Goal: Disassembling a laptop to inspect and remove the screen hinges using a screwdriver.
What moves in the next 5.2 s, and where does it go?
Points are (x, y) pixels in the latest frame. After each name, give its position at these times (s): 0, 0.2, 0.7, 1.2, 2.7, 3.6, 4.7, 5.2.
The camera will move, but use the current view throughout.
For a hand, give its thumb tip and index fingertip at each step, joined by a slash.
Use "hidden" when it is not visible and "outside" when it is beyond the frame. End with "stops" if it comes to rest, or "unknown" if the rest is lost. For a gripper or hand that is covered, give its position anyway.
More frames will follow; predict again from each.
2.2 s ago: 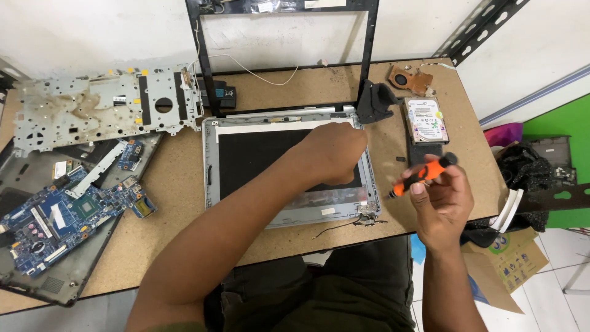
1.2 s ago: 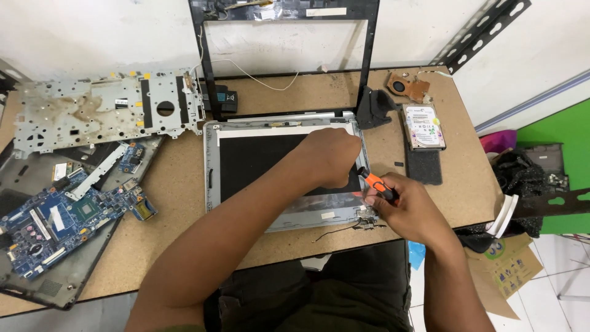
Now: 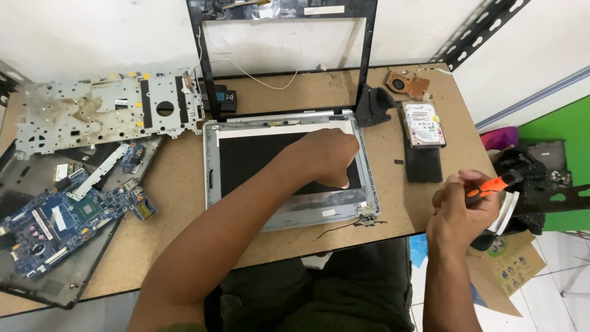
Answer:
orange and black screwdriver: (490, 187) (489, 190) (448, 179) (400, 193) (388, 222) (434, 204) (420, 137) (413, 159)
long metal screen hinge bracket: (369, 181) (369, 181) (369, 181) (369, 181) (370, 170) (384, 166) (342, 138) (332, 141)
left hand: (339, 184)/(337, 168) (342, 187)/(339, 168) (335, 169)/(335, 159) (316, 171)/(315, 152) (314, 214)/(313, 147) (316, 206)/(314, 139) (290, 123)/(289, 119) (278, 113)/(272, 102)
right hand: (456, 181)/(464, 177) (451, 179)/(484, 161) (417, 185)/(413, 170) (385, 202)/(375, 194) (368, 220)/(382, 229) (408, 202)/(415, 201) (405, 138)/(404, 140) (376, 156)/(382, 152)

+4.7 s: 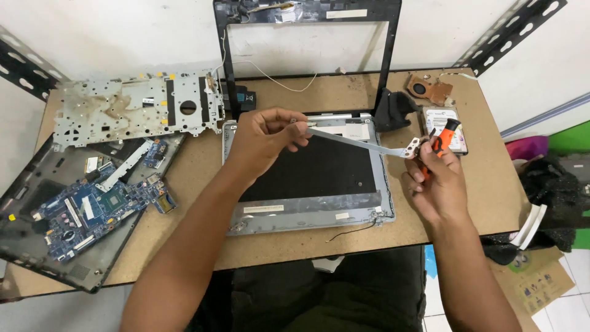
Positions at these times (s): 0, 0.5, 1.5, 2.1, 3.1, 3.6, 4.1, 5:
orange and black screwdriver: (441, 145) (432, 167) (410, 114) (333, 158) (317, 152) stops
long metal screen hinge bracket: (360, 144) (347, 146) (331, 126) (311, 86) (311, 93) (299, 93) (282, 92) (287, 107)
crumpled dark grey cloth: (395, 110) (395, 110) (395, 110) (395, 110) (397, 113) (425, 89) (430, 89) (465, 89)
left hand: (308, 126)/(308, 122) (296, 116)/(291, 105) (286, 134)/(289, 134) (272, 109)/(277, 107) (269, 106)/(274, 110) (258, 88)/(259, 99) (231, 85)/(244, 103) (244, 92)/(251, 103)
right hand: (424, 145)/(423, 147) (394, 162)/(400, 158) (394, 129)/(394, 106) (344, 168)/(332, 148) (392, 116)/(400, 97) (431, 93)/(440, 88) (418, 99)/(414, 85) (456, 95)/(455, 80)

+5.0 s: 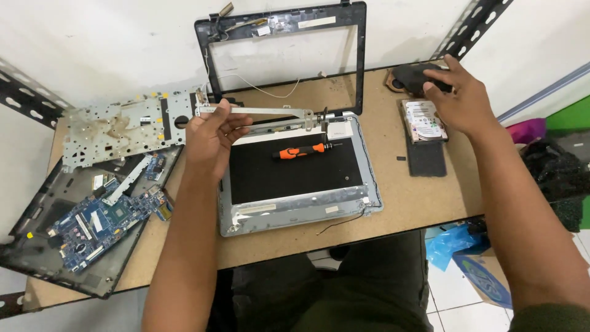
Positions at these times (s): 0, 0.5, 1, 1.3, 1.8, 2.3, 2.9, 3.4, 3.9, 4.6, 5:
long metal screen hinge bracket: (267, 112) (272, 114) (270, 118) (270, 117) (271, 119) (271, 121) (271, 122) stops
rectangular dark grey foam sheet: (427, 158) (427, 154) (437, 146) (454, 147) (456, 126) (446, 133) (443, 119) (451, 106) (486, 106) (459, 99) (455, 101)
2.5-inch laptop hard drive: (423, 121) (423, 121) (426, 117) (434, 116) (445, 93) (463, 106) (448, 131) stops
scrap of beige tape: hidden hidden hidden hidden hidden hidden (415, 83) (420, 77) (501, 64) hidden hidden
left hand: (227, 101)/(234, 111) (231, 103)/(237, 113) (232, 107)/(242, 111) (237, 105)/(243, 115) (237, 105)/(242, 115) (238, 106)/(244, 114) (238, 106)/(245, 115) (239, 105)/(246, 115) (241, 106)/(246, 116) stops
right hand: (427, 85)/(426, 72) (402, 156)/(431, 148) (434, 145)/(436, 146) (455, 138)/(451, 144) (471, 120)/(472, 135) (458, 132)/(456, 136) (459, 126)/(459, 133) (486, 117)/(475, 89) (490, 106)/(488, 96) (483, 113)/(473, 105) (494, 97)/(474, 95)

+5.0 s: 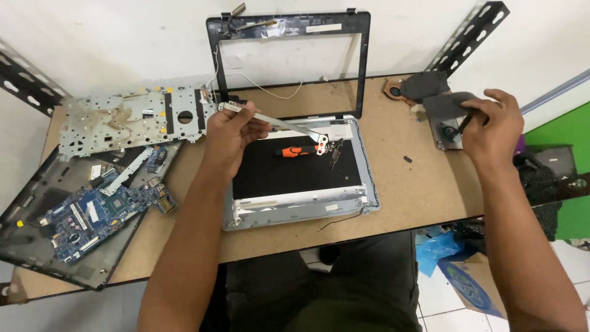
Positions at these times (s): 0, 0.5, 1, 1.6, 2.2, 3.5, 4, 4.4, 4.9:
long metal screen hinge bracket: (277, 123) (278, 123) (278, 120) (276, 145) (349, 138) (367, 124) (310, 107) (269, 112) (265, 114)
rectangular dark grey foam sheet: (452, 109) (456, 112) (461, 109) (453, 102) (415, 98) (428, 136) (441, 129) stops
scrap of beige tape: hidden (423, 122) (418, 123) (411, 124) (387, 122) (410, 115) (425, 112) (425, 119) (420, 126)
left hand: (253, 103)/(256, 114) (254, 104)/(256, 114) (252, 101)/(260, 113) (258, 98)/(269, 114) (386, 121)/(383, 117) (400, 119)/(393, 107) (348, 70)/(339, 72) (300, 67)/(295, 74) (296, 74)/(287, 81)
right hand: (485, 108)/(467, 105) (457, 112)/(474, 103) (468, 111)/(460, 101) (455, 99)/(468, 88) (421, 87)/(410, 93) (412, 120)/(414, 113) (432, 116)/(442, 95) (432, 123)/(436, 114) (415, 116)/(437, 122)

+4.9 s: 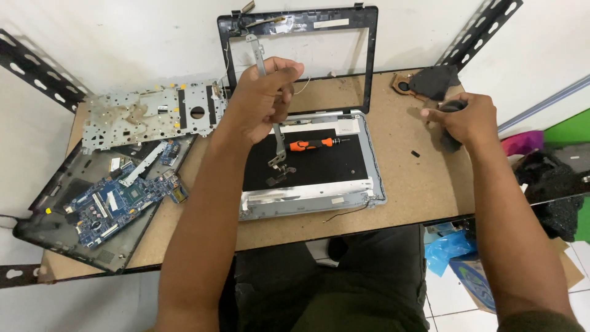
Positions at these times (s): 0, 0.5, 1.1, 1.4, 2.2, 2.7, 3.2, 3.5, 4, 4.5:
long metal screen hinge bracket: (271, 107) (253, 107) (236, 118) (255, 112) (289, 119) (287, 122) (289, 126) (291, 125) (285, 123) (296, 108)
rectangular dark grey foam sheet: (451, 123) (455, 120) (450, 117) (450, 113) (428, 96) (437, 91) (430, 81) (381, 92) (310, 126) (311, 124)
scrap of beige tape: (428, 120) (415, 121) stops
left hand: (301, 68)/(293, 75) (281, 65)/(270, 77) (244, 59)/(253, 69) (242, 47)/(266, 67) (257, 70)/(301, 88) (256, 78)/(302, 95) (252, 82)/(300, 100) (250, 85)/(302, 95) (246, 86)/(297, 87) (292, 91)/(303, 90)
right hand: (423, 110)/(446, 116) (431, 102)/(439, 114) (435, 95)/(437, 105) (434, 92)/(438, 98) (429, 98)/(443, 89) (447, 94)/(462, 85) (435, 81)/(446, 73) (375, 99)/(399, 95) (303, 139)/(324, 128) (304, 133)/(320, 128)

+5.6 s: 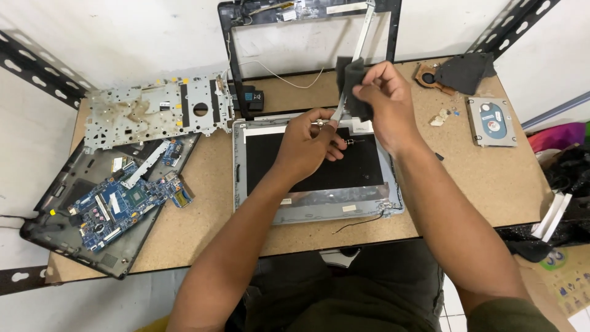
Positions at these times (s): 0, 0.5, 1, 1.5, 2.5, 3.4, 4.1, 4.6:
long metal screen hinge bracket: (352, 71) (360, 91) (364, 82) (357, 77) (368, 83) (364, 78) (358, 74) (362, 72)
rectangular dark grey foam sheet: (354, 88) (372, 79) (411, 63) (367, 81) (376, 79) (379, 75) (347, 111) (358, 107)
left hand: (333, 125)/(342, 120) (340, 130)/(346, 132) (337, 126)/(342, 125) (334, 122)/(340, 119) (340, 124)/(348, 125) (334, 116)/(332, 100) (336, 127)/(324, 105) (341, 127)/(339, 124)
right hand: (351, 85)/(364, 85) (373, 77)/(394, 74) (414, 59)/(432, 64) (362, 82)/(383, 57) (376, 69)/(382, 57) (382, 66)/(386, 46) (337, 98)/(341, 92) (344, 93)/(350, 84)

